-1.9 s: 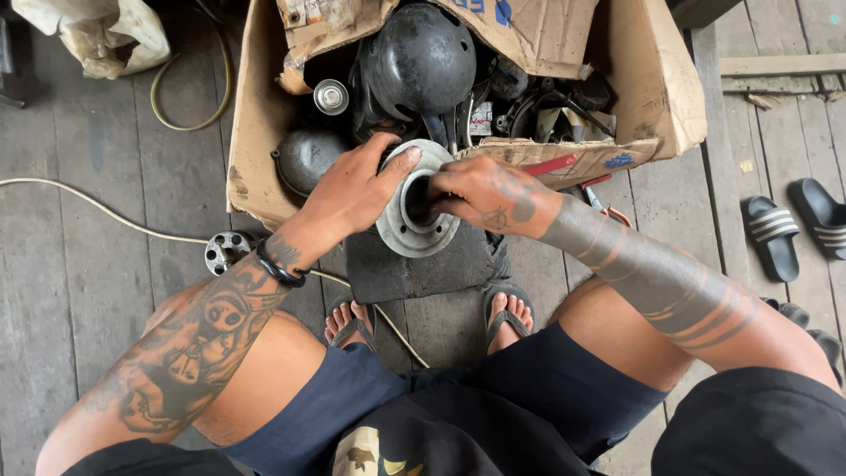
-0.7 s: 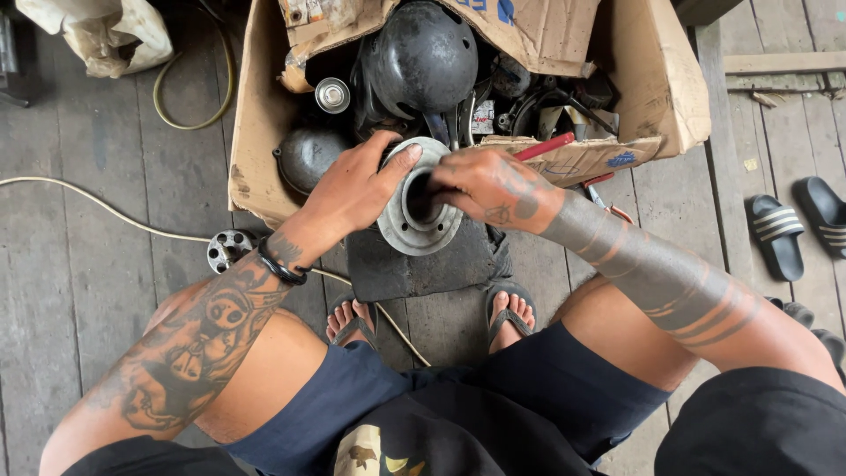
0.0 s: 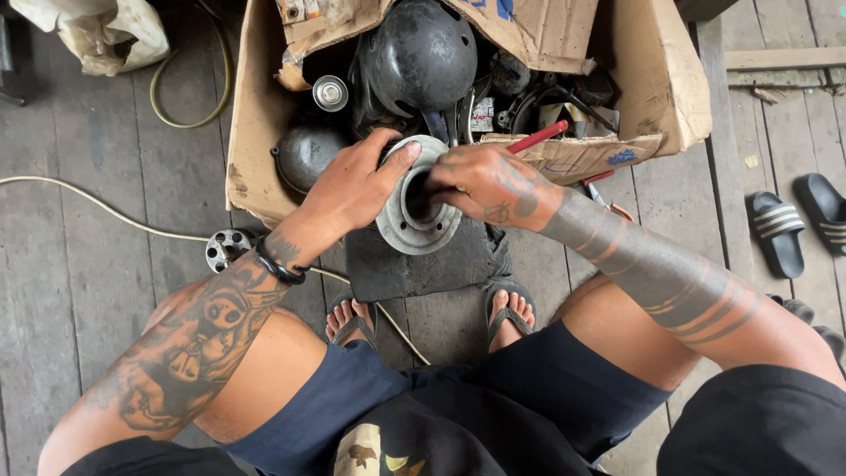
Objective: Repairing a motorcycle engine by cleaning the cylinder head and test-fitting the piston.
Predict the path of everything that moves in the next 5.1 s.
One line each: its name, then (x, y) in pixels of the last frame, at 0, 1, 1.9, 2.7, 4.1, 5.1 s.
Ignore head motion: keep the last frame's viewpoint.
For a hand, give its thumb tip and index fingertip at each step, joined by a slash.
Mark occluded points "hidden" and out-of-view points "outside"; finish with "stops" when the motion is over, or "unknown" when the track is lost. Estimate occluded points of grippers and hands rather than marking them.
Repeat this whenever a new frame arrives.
long red-handled cleaning tool: (502, 153) (505, 140) (504, 167) (509, 186) hidden (516, 193)

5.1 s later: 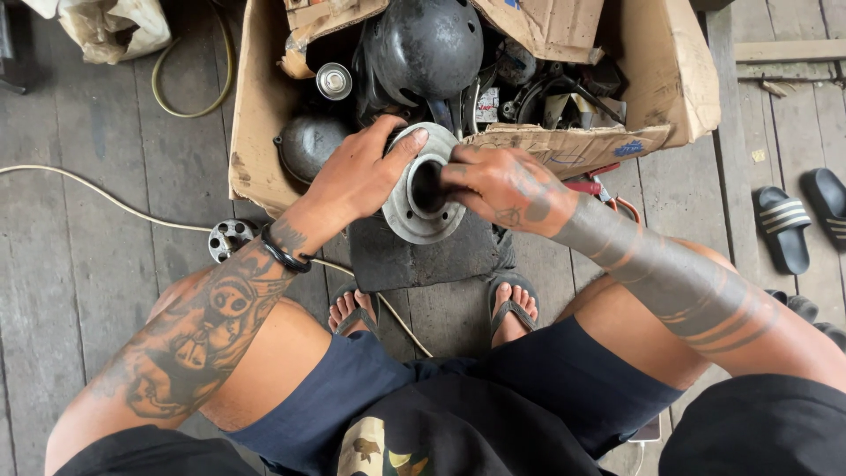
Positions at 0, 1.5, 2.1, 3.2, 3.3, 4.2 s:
long red-handled cleaning tool: (522, 184) (523, 183) (519, 180) (520, 151) stops

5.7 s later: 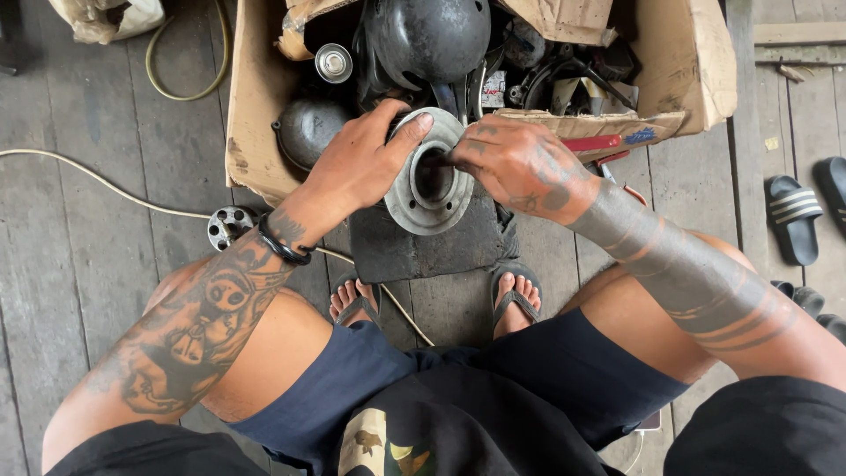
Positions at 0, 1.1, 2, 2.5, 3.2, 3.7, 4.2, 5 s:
long red-handled cleaning tool: (534, 151) (538, 165) (530, 175) (538, 156) (535, 138) (530, 124) (526, 130) (525, 132)
right hand: (470, 162)/(452, 162) (471, 170)/(445, 162) (464, 175)/(443, 164) (467, 169)/(454, 160) (464, 162)/(447, 163) (452, 162)/(443, 169) stops

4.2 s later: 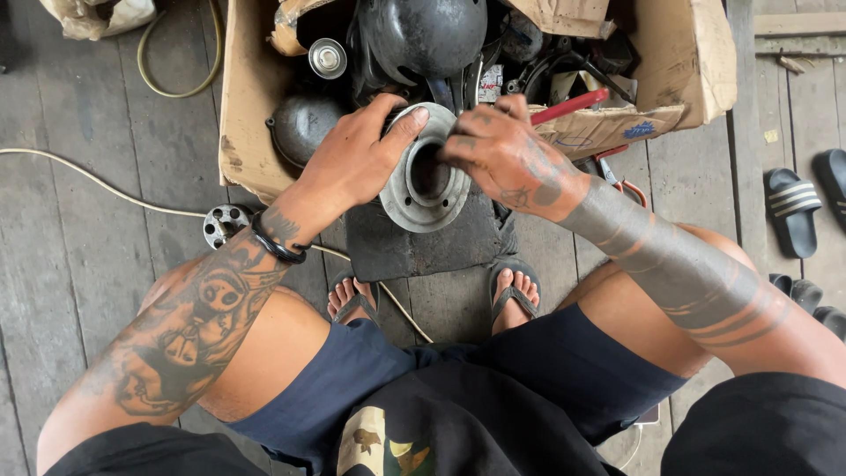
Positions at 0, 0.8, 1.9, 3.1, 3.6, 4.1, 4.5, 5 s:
round finned metal cylinder head: (424, 169) (423, 168) (423, 181) (428, 198) (418, 194) (426, 205) stops
long red-handled cleaning tool: (525, 123) (524, 125) (611, 61) (596, 86) (563, 128) (532, 158) (521, 170) (528, 182)
left hand: (421, 117)/(408, 113) (419, 118)/(407, 115) (409, 157)/(383, 131) (404, 254)/(356, 214) (397, 257)/(388, 150) (391, 269)/(403, 148) stops
right hand: (447, 161)/(446, 165) (446, 159)/(448, 165) (591, 64)/(573, 59) (561, 99)/(544, 93) (513, 150)/(503, 139) (482, 186)/(465, 175) (471, 198)/(450, 185) (482, 203)/(460, 196)

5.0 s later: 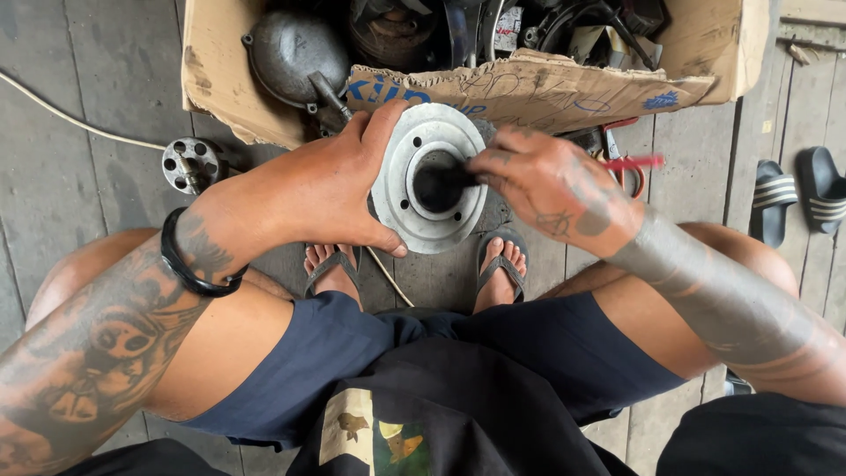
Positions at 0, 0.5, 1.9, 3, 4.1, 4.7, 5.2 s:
round finned metal cylinder head: (428, 178) (430, 179) (448, 186) (447, 179) stops
long red-handled cleaning tool: (555, 169) (677, 110) (577, 181) (565, 205) (576, 176) (566, 179) (563, 171)
left hand: (385, 252)/(407, 99) (405, 257)/(410, 103) (438, 271)/(451, 114) (444, 257)/(433, 101) (434, 247)/(426, 99) stops
right hand: (496, 187)/(470, 175) (591, 100)/(582, 72) (514, 205)/(497, 194) (520, 200)/(499, 192) (510, 195)/(494, 185) stops

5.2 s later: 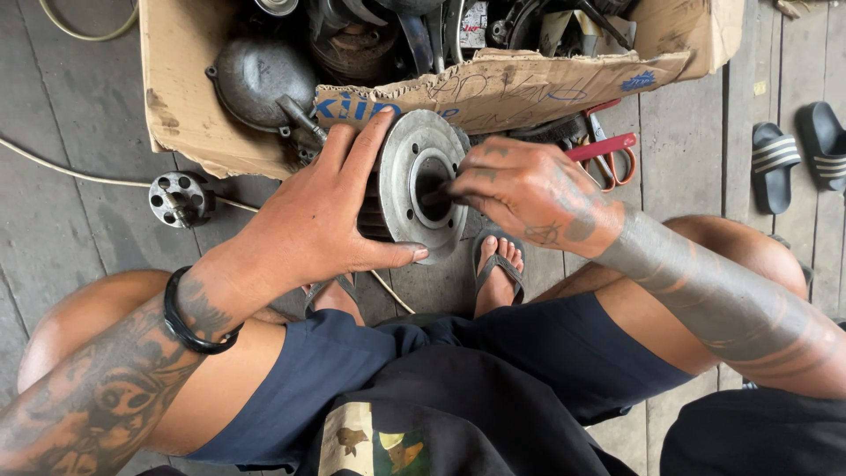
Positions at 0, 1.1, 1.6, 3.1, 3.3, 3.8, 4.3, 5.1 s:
round finned metal cylinder head: (416, 186) (418, 186) (418, 187) (417, 180) (421, 181) (407, 168) stops
long red-handled cleaning tool: (531, 168) (536, 151) (533, 153) (540, 165) (541, 178) (528, 155) (529, 147) (541, 134)
left hand: (412, 257)/(381, 112) (413, 258)/(383, 111) (414, 259)/(383, 111) (414, 240)/(380, 99) (413, 243)/(381, 98) (389, 234)/(378, 99) (389, 237)/(368, 99) (396, 244)/(368, 102)
right hand: (478, 197)/(458, 187) (473, 189)/(452, 178) (473, 190)/(452, 181) (468, 183)/(457, 180) (462, 190)/(460, 188) (470, 178)/(465, 172) (465, 175)/(461, 168) (472, 173)/(457, 167)

